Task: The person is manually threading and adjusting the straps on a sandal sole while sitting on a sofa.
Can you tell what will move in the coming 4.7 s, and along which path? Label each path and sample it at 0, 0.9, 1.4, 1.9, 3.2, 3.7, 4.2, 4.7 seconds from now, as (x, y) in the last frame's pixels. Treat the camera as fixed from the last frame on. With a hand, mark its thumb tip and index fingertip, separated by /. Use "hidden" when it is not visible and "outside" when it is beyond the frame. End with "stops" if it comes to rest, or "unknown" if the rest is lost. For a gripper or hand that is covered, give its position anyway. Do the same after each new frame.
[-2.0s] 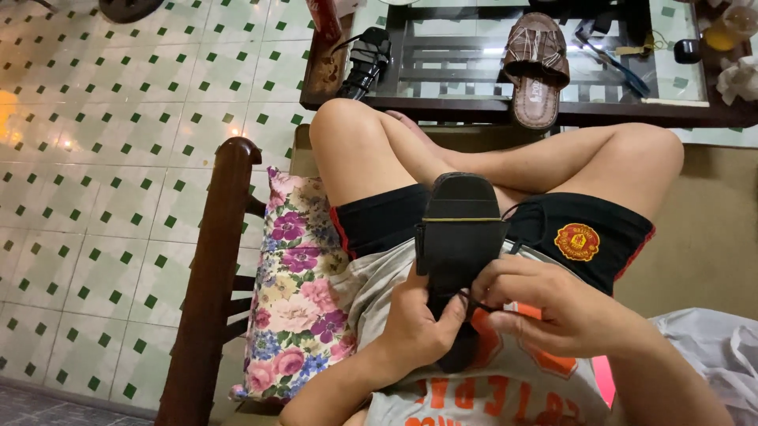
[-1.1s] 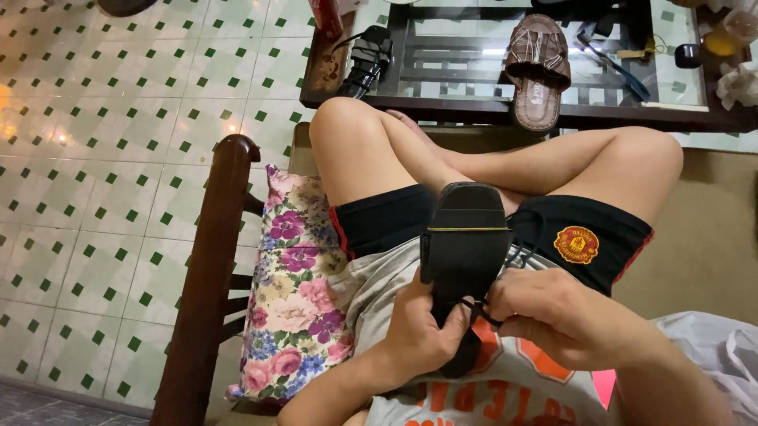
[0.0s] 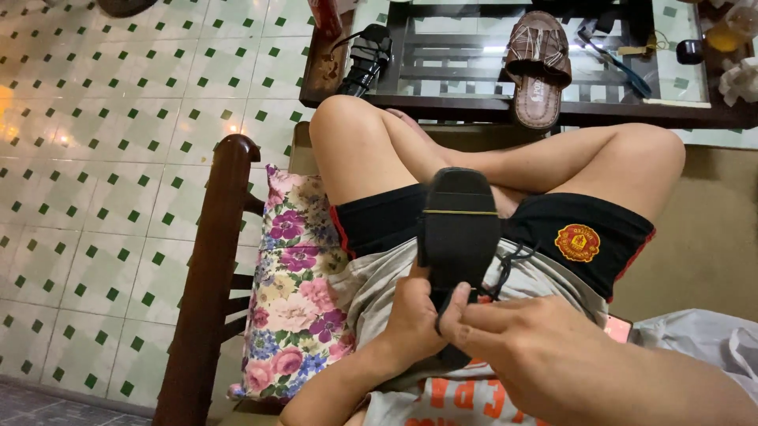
black sandal sole with rubber bands: (458, 260) (442, 259) (450, 266) (443, 263) (440, 264) (446, 258) stops
thin black strap cord: (495, 284) (492, 297) (512, 269) (484, 312) (600, 163) (507, 207) (496, 236) (508, 246)
left hand: (463, 282)/(454, 248) (457, 279)/(431, 292) (463, 285)/(430, 306) (454, 282)/(430, 294) (452, 284)/(430, 288) (458, 299)/(449, 267) (456, 299)/(443, 255) (456, 296)/(441, 270)
right hand: (505, 341)/(446, 317) (505, 262)/(483, 273) (722, 167)/(703, 160) (475, 275)/(493, 272) (577, 100)/(560, 95) (481, 264)/(466, 265) (483, 307)/(472, 285) (477, 327)/(470, 314)

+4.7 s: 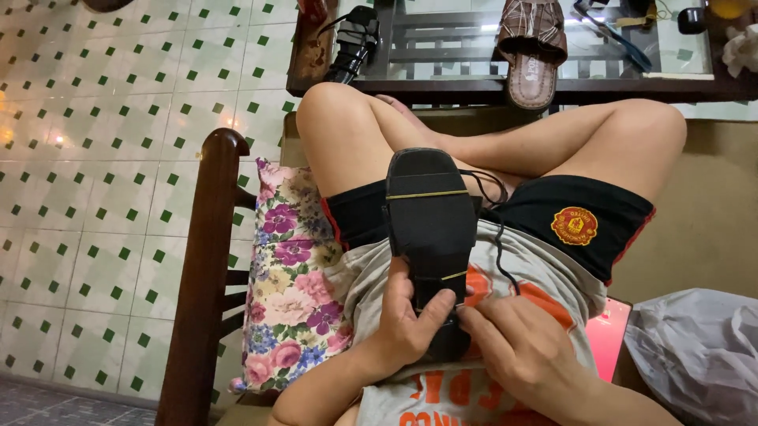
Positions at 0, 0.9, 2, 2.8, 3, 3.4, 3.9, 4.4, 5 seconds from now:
black sandal sole with rubber bands: (434, 251) (453, 253) (460, 257) (452, 249) (451, 251) stops
thin black strap cord: (499, 237) (497, 193) (465, 290) (478, 281) (476, 280) (474, 284) (489, 272) (494, 277) (487, 284)
left hand: (446, 290)/(431, 263) (457, 295)/(447, 271) (463, 286)/(461, 258) (455, 278)/(444, 272) (455, 281)/(433, 288) (457, 285)/(447, 275) (455, 283)/(440, 283) (455, 285)/(445, 282) (454, 281)/(449, 262)
right hand: (468, 322)/(461, 309) (467, 280)/(470, 275) (474, 294)/(458, 289) (479, 281)/(480, 274) (475, 277)/(478, 273) (471, 299)/(472, 287) (479, 296)/(483, 271) (503, 260)/(508, 253) (495, 273)/(467, 268)

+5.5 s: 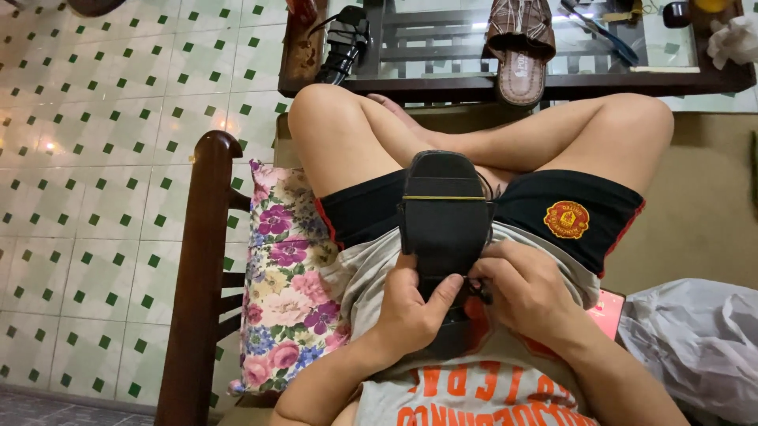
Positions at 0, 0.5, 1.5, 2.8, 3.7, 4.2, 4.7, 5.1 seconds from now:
thin black strap cord: (481, 286) (488, 263) (482, 269) (495, 276) (541, 211) (527, 217) (514, 223) (504, 227)
left hand: (457, 278)/(442, 268) (464, 287)/(460, 263) (465, 271)/(454, 252) (453, 271)/(449, 255) (463, 279)/(420, 304) (463, 280)/(418, 306) (453, 273)/(411, 289) (456, 272)/(413, 290)
right hand: (490, 270)/(478, 272) (529, 231)/(513, 226) (494, 269)/(495, 255) (511, 232)/(526, 246) (632, 125)/(650, 143) unknown

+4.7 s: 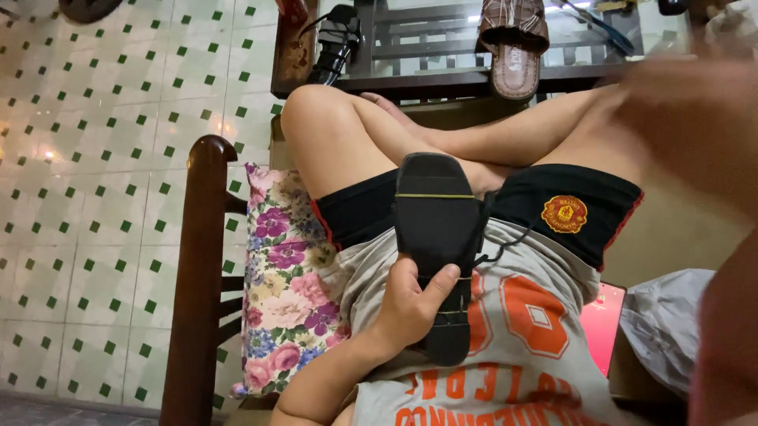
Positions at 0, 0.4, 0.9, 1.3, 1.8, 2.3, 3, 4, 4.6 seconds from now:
thin black strap cord: (511, 221) (501, 225) (503, 215) (503, 234) (563, 205) (498, 259) (492, 269) (471, 287) (461, 291)
left hand: (452, 271)/(410, 289) (455, 270)/(412, 290) (449, 276)/(426, 306) (436, 275)/(425, 297) (454, 281)/(444, 283) (440, 272)/(441, 240) (455, 293)/(429, 282) (458, 294)/(438, 285) (462, 286)/(451, 262)

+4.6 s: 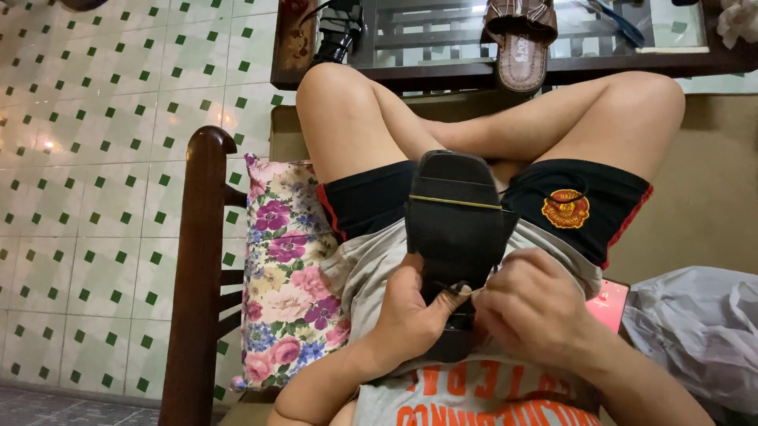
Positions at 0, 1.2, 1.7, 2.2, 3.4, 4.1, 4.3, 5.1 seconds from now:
thin black strap cord: (464, 289) (469, 278) (480, 280) (470, 289) (479, 291) (484, 280) (481, 283) (508, 259)
left hand: (465, 284)/(455, 259) (456, 284)/(444, 284) (452, 275)/(438, 279) (454, 278)/(429, 290) (452, 278)/(442, 268) (451, 270)/(428, 283) stops
right hand: (476, 298)/(477, 294) (477, 289)/(472, 283) (480, 280)/(472, 269) (487, 289)/(461, 287) (486, 273)/(480, 264) (510, 270)/(473, 269) (496, 264)/(478, 270) (472, 278)/(480, 260)

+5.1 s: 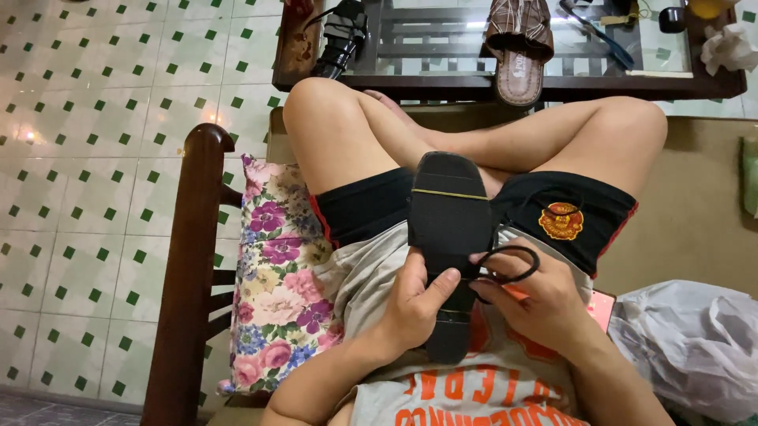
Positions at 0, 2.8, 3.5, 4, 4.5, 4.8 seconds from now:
thin black strap cord: (509, 263) (504, 257) (508, 240) (515, 214) (519, 229) (527, 257)
left hand: (452, 270)/(425, 283) (460, 271)/(436, 280) (458, 276)/(436, 285) (435, 273)/(431, 291) (456, 292)/(444, 281) (451, 284)/(447, 258)
right hand: (474, 281)/(482, 263) (538, 265)/(529, 254) (676, 224)/(657, 198) (493, 285)/(498, 248) (480, 271)/(489, 277) (478, 322)/(476, 313)

